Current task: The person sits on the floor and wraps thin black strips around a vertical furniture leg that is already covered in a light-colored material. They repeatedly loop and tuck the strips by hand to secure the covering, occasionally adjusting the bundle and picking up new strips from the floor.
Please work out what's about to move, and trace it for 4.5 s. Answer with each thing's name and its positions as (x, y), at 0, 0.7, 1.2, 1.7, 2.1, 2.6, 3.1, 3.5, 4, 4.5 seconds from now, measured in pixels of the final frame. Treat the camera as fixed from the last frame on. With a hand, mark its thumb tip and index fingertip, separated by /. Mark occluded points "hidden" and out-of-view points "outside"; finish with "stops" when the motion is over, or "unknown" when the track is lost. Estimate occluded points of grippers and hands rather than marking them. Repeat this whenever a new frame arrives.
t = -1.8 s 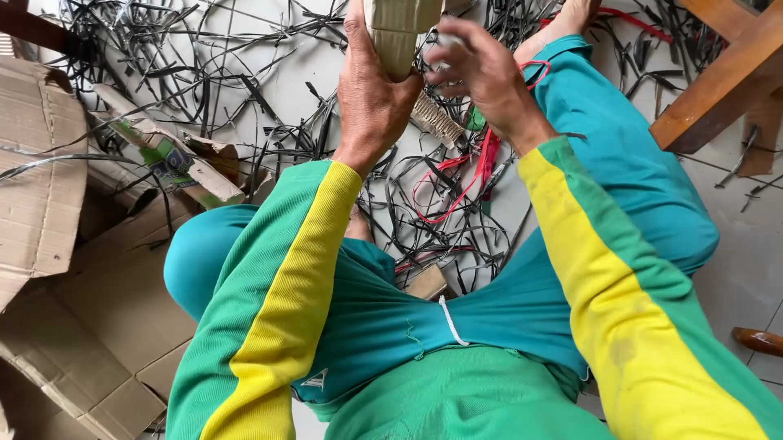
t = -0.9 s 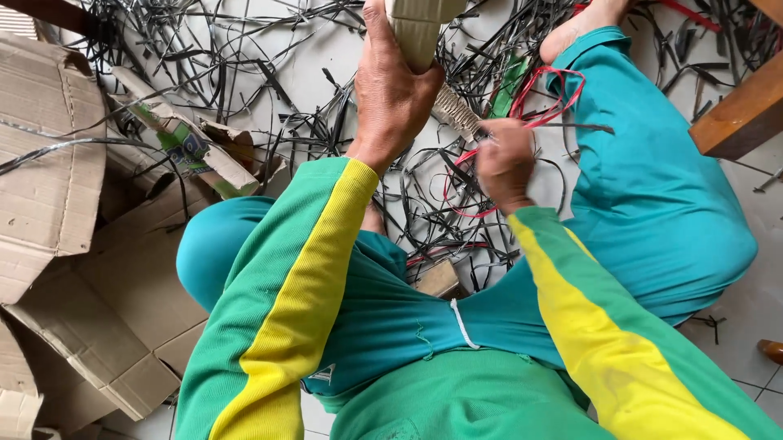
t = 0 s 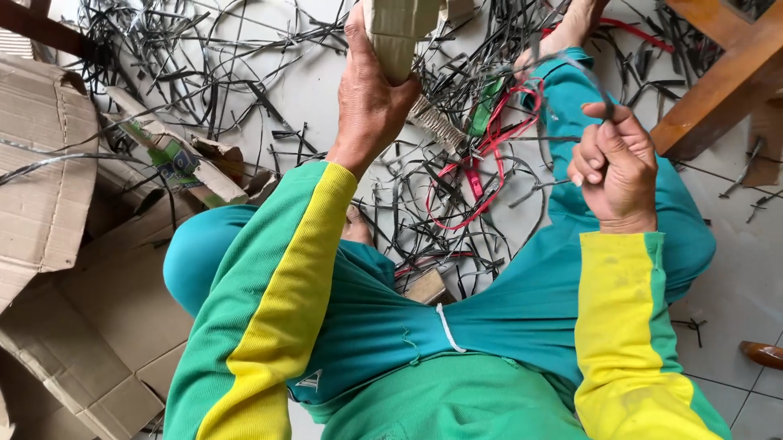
thin black plastic strip: (606, 108) (547, 72) (540, 104) (422, 56) (481, 74) (496, 115) (443, 57) (436, 59) (429, 52) (436, 47)
left hand: (409, 81)/(361, 2) (419, 83)/(362, 3) (415, 76)/(363, 27) (348, 34)/(371, 59) (361, 43)/(356, 21) (448, 34)/(455, 46) (441, 20)/(447, 26) (444, 29)/(432, 41) (439, 20)/(446, 19) (435, 21)/(436, 20)
right hand: (601, 124)/(589, 112) (528, 96)/(522, 79) (485, 75)/(482, 81) (403, 54)/(388, 53) (485, 60)/(482, 53) (572, 79)/(564, 68) (471, 93)/(465, 87) (441, 60)/(444, 58) (429, 74)/(431, 73) (433, 73)/(440, 71)

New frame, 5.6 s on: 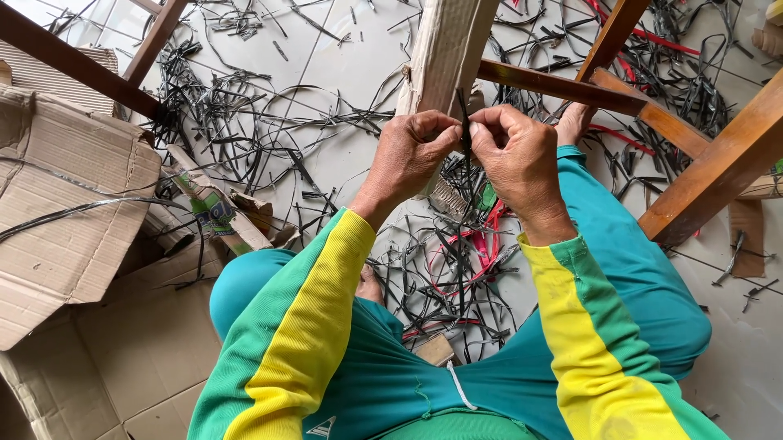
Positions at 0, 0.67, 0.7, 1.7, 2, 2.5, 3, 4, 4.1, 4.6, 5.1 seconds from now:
thin black plastic strip: (466, 139) (462, 141) (461, 141) (456, 135) (458, 129) (456, 135) (455, 148) (427, 195) (429, 194) (443, 180) (443, 171)
left hand: (459, 130)/(469, 128) (454, 124)/(458, 124) (453, 124)/(457, 124) (450, 126)/(460, 126) (451, 129)/(459, 128) (428, 110)/(440, 110) (421, 102)/(433, 102) (405, 144)/(407, 131) (399, 144)/(406, 139) (417, 142)/(426, 149) (388, 128)/(388, 136)
right hand: (480, 125)/(472, 122) (474, 131)/(468, 128) (474, 131)/(468, 128) (467, 128)/(466, 119) (469, 128)/(467, 123) (539, 131)/(538, 123) (532, 211)/(531, 197) (441, 147)/(439, 141) (442, 146)/(428, 146) (428, 152)/(444, 168) (444, 165)/(438, 166)

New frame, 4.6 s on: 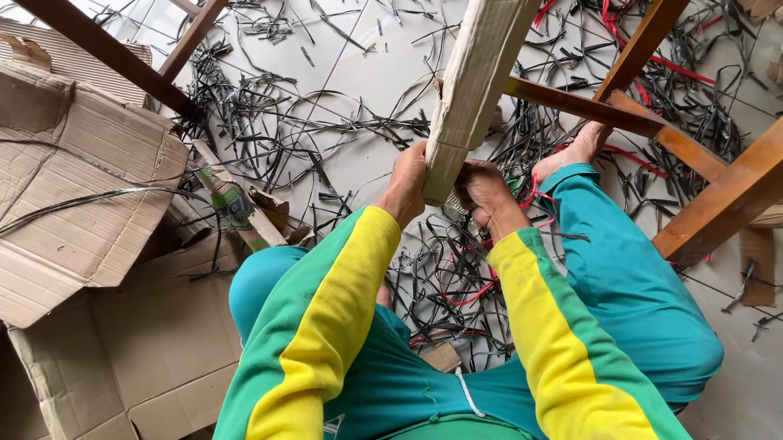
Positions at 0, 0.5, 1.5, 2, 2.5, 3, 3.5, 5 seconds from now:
thin black plastic strip: (460, 186) (461, 177) (457, 148) (454, 145) (454, 129) (466, 120) (458, 175) (468, 169)
left hand: (437, 148)/(445, 155) (410, 133)/(409, 141) (465, 115)/(468, 111) (473, 124)/(465, 123) (475, 122)/(471, 118) (456, 121)/(460, 120) (444, 110)/(452, 120) (435, 145)/(422, 132)
right hand: (447, 158)/(462, 175) (462, 171)/(456, 172) (470, 179)/(467, 176) (471, 105)/(465, 106) (478, 107)/(472, 111) (481, 111)/(476, 115) (503, 225)/(498, 229) (444, 174)/(456, 166)

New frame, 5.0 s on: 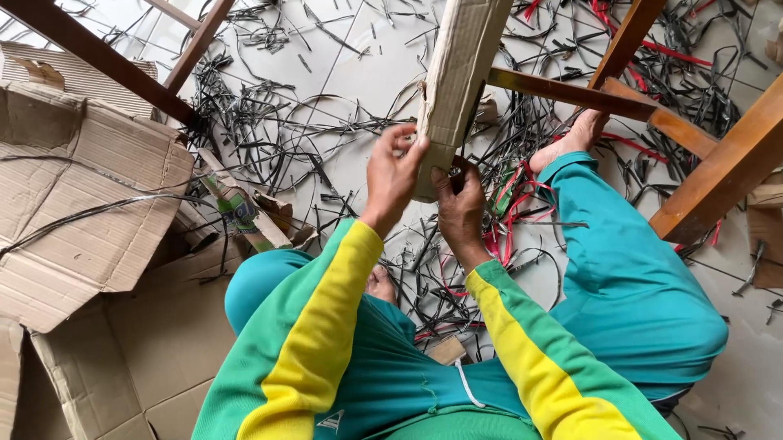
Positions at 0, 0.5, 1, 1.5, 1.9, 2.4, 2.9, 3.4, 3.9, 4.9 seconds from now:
thin black plastic strip: (460, 161) (444, 204) (444, 207) (454, 159) hidden hidden hidden (456, 186) (430, 202) (415, 219)
left hand: (425, 139)/(413, 128) (432, 146)/(422, 132) (431, 147)/(427, 140) (416, 138)/(428, 144) (431, 121)/(441, 133) (433, 126)/(436, 135) (427, 119)/(435, 123) (394, 116)/(407, 127) (410, 125)/(412, 137) (439, 155)/(440, 165)
right hand: (437, 168)/(449, 160) (442, 154)/(452, 145) (504, 177)/(482, 178) (440, 175)/(428, 163) (447, 163)/(436, 154) (469, 171)/(460, 166) (455, 163)/(450, 162) (462, 169)/(460, 181) (444, 181)/(435, 186) (396, 245)/(388, 260)

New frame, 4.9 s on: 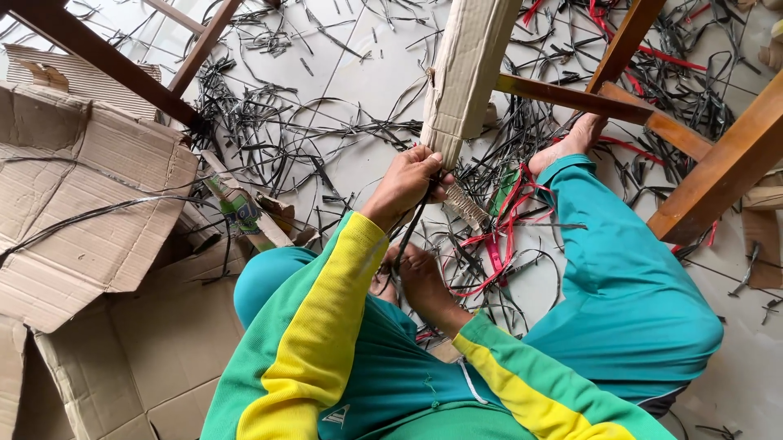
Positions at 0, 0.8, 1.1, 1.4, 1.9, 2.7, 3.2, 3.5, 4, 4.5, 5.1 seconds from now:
thin black plastic strip: (416, 218) (407, 210) (399, 214) (396, 223) (391, 241) (395, 245) (388, 250) (384, 249) (381, 248) (388, 231) (398, 203)
left hand: (440, 154)/(440, 164) (441, 158)/(441, 173) (436, 167)/(432, 177) (447, 168)/(443, 180) (450, 181)/(445, 193) (451, 193)/(450, 196) (446, 192)/(446, 195) (443, 183)/(447, 185) (428, 175)/(435, 172) (435, 168)/(433, 182) (434, 163)/(432, 173)
right hand: (397, 243)/(389, 258) (446, 168)/(449, 172) (458, 156)/(452, 170) (462, 157)/(450, 162) (432, 158)/(432, 167) (431, 164)/(434, 170) (435, 168)/(431, 174) (439, 161)/(436, 166) (444, 161)/(443, 170) (437, 176)/(435, 179) (441, 178)/(437, 180)

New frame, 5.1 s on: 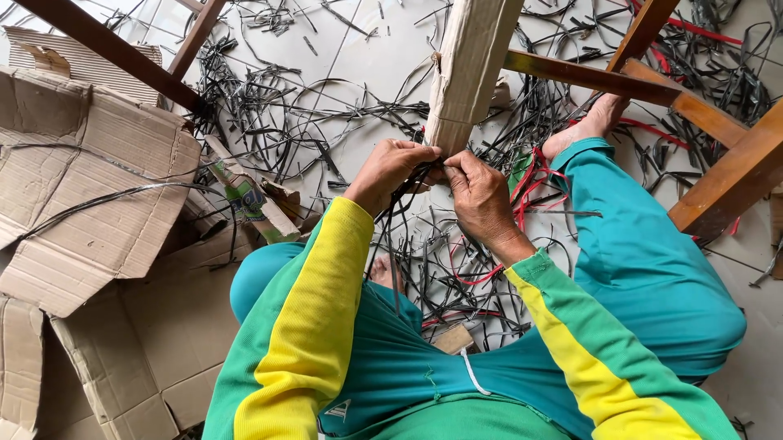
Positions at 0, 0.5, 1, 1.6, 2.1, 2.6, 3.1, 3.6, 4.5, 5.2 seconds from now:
thin black plastic strip: (404, 193) (398, 195) (423, 195) (399, 199) (418, 224) (437, 171) (441, 216) (419, 162) (494, 173) (463, 197)
left hand: (442, 150)/(440, 161) (447, 153)/(444, 159) (441, 150)/(439, 154) (440, 148)/(437, 152) (430, 150)/(430, 157) (423, 146)/(424, 156) (438, 150)/(435, 156) (434, 144)/(430, 155) (432, 152)/(436, 158) (464, 151)/(461, 158)
right hand: (449, 166)/(445, 169) (451, 166)/(445, 169) (427, 187)/(419, 188) (416, 199)/(409, 200) (429, 206)/(419, 217) (440, 169)/(455, 160) (458, 242)/(447, 227) (457, 158)/(444, 146) (559, 170)/(540, 184) (473, 210)/(465, 223)

